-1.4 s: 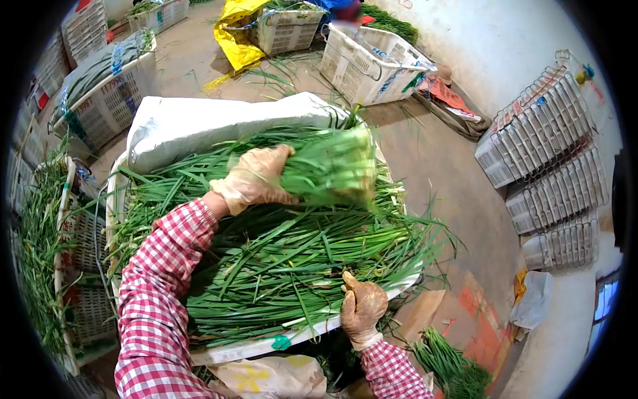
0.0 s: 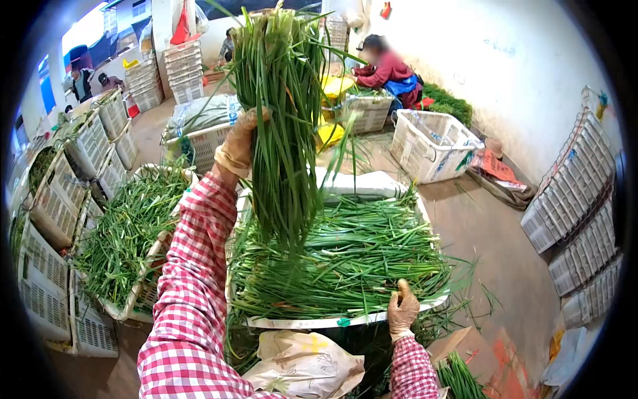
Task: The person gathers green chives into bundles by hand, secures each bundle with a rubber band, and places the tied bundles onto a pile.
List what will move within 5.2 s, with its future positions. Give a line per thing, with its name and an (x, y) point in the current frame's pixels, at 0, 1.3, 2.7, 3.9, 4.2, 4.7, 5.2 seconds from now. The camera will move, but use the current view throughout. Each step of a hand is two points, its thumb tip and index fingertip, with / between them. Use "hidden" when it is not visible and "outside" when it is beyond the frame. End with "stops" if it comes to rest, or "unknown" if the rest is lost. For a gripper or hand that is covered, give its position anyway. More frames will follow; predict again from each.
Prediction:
large bunch of green chives: (279, 125) (327, 267) (451, 270) (489, 353) (503, 391) outside outside
left hand: (263, 117)/(276, 111) (316, 215)/(328, 227) (365, 237)/(413, 226) outside outside (458, 381)/(500, 328) outside
right hand: (398, 293)/(406, 282) (374, 225)/(370, 218) (517, 295)/(539, 256) (536, 313)/(535, 319) (539, 385)/(535, 390) outside outside/(336, 394)

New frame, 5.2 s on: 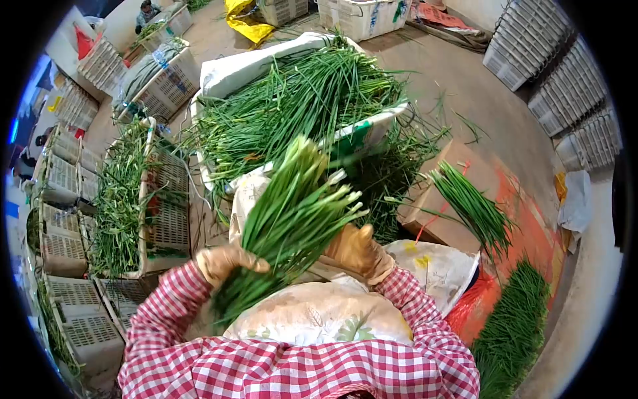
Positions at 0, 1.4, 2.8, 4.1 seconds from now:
large bunch of green chives: (284, 224) (230, 257) (204, 227) (249, 217)
small bunch of green chives: hidden hidden (393, 197) (308, 257)
left hand: (265, 258)/(279, 261) (222, 287)/(244, 278) (198, 249)/(219, 238) (240, 200)/(261, 195)
right hand: (373, 226)/(317, 199) (332, 226)/(331, 227) (402, 209)/(405, 207) (291, 225)/(277, 212)

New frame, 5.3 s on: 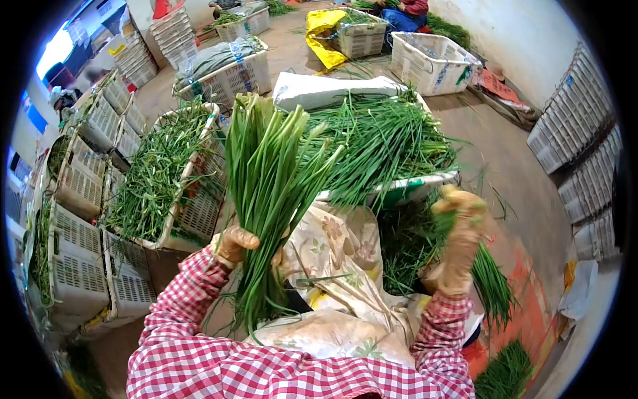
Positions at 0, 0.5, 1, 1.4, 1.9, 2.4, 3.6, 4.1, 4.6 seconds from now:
large bunch of green chives: (264, 199) (281, 251) (283, 255) (283, 253) (302, 242) (302, 245) (294, 253) (277, 250) (268, 253)
small bunch of green chives: (439, 227) (399, 276) (420, 259) (400, 266) (379, 259) (377, 272) (369, 275) (402, 268) (383, 285)
left hand: (255, 241)/(282, 230) (278, 297)/(303, 273) (275, 300)/(305, 272) (279, 307)/(304, 275) (294, 292)/(312, 255) (297, 296)/(312, 263) (290, 296)/(299, 259) (277, 296)/(298, 262) (273, 300)/(293, 265)
right hand: (460, 203)/(452, 197) (328, 290)/(329, 286) (442, 219)/(434, 220) (396, 232)/(375, 225) (407, 219)/(391, 216) (370, 227)/(368, 228) (357, 229)/(352, 236) (397, 229)/(394, 234) (363, 255)/(363, 240)

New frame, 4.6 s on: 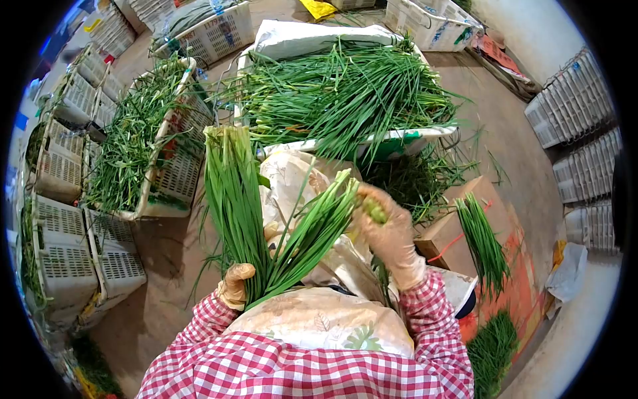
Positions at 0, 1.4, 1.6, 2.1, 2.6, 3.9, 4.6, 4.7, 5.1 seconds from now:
large bunch of green chives: (244, 214) (265, 212) (269, 215) (322, 245) (254, 216) (272, 196) (264, 188) (270, 188) (321, 211)
small bunch of green chives: (379, 249) (377, 217) (414, 190) (451, 168) (472, 166) (379, 246) (399, 215) (462, 193) (556, 204)
left hand: (253, 270)/(275, 226) (275, 281)/(287, 235) (281, 290)/(288, 240) (307, 299)/(319, 244) (255, 268)/(281, 235) (269, 249)/(299, 217) (267, 248)/(294, 220) (273, 249)/(294, 223) (317, 269)/(328, 247)
right hand: (356, 214)/(355, 196) (358, 193)/(363, 190) (403, 160)/(409, 158) (350, 234)/(363, 226) (416, 156)/(418, 157) (376, 190)/(358, 170) (473, 153)/(463, 156) (504, 140)/(493, 141) unknown

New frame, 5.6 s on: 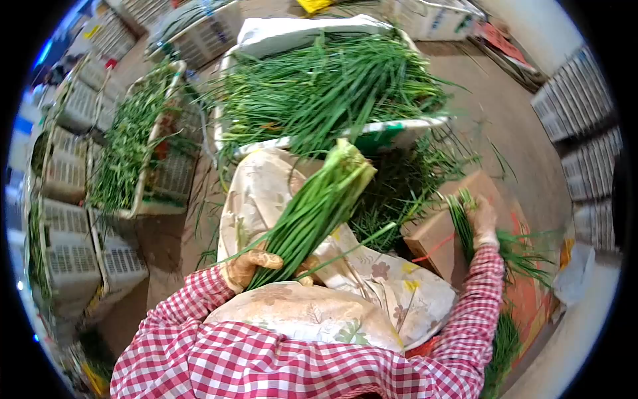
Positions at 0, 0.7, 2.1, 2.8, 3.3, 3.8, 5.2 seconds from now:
large bunch of green chives: (307, 217) (279, 231) (259, 240) (278, 242) (294, 251) (300, 258) (269, 241)
small bunch of green chives: (493, 237) (453, 252) stops
left hand: (275, 263)/(307, 239) (250, 261)/(281, 237) (236, 270)/(255, 251) (247, 263)/(263, 257) (256, 269)/(269, 261) (257, 277)/(279, 270) (229, 260)/(261, 250)
right hand: (471, 203)/(477, 202) (331, 199)/(323, 186) (394, 189)/(404, 169) (375, 174)/(377, 168) (345, 227)/(346, 214) (338, 213)/(337, 178) (436, 164)/(444, 169)

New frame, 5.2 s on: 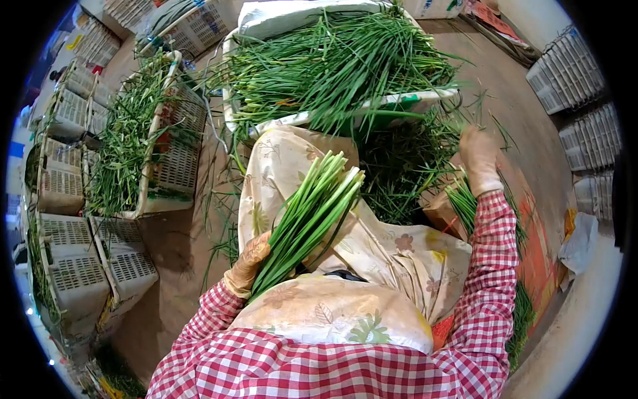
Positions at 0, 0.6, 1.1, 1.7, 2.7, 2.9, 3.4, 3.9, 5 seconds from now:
large bunch of green chives: (304, 219) (336, 216) (331, 226) (328, 221) (313, 208) (312, 210) (318, 222) (332, 226) (329, 226)
left hand: (264, 245)/(293, 231) (291, 227)/(298, 214) (308, 261)/(322, 246) (298, 247)/(315, 241) (293, 243)/(298, 227) (290, 245)/(293, 226) (284, 240)/(297, 239) (308, 247)/(316, 240) (297, 246)/(302, 245)
right hand: (457, 132)/(464, 137) (398, 167)/(347, 163) (382, 140)/(352, 135) (381, 156)/(380, 131) (362, 172)/(364, 178) (333, 194)/(341, 183) (401, 141)/(410, 116) (389, 134)/(378, 141) (390, 158)/(402, 146)

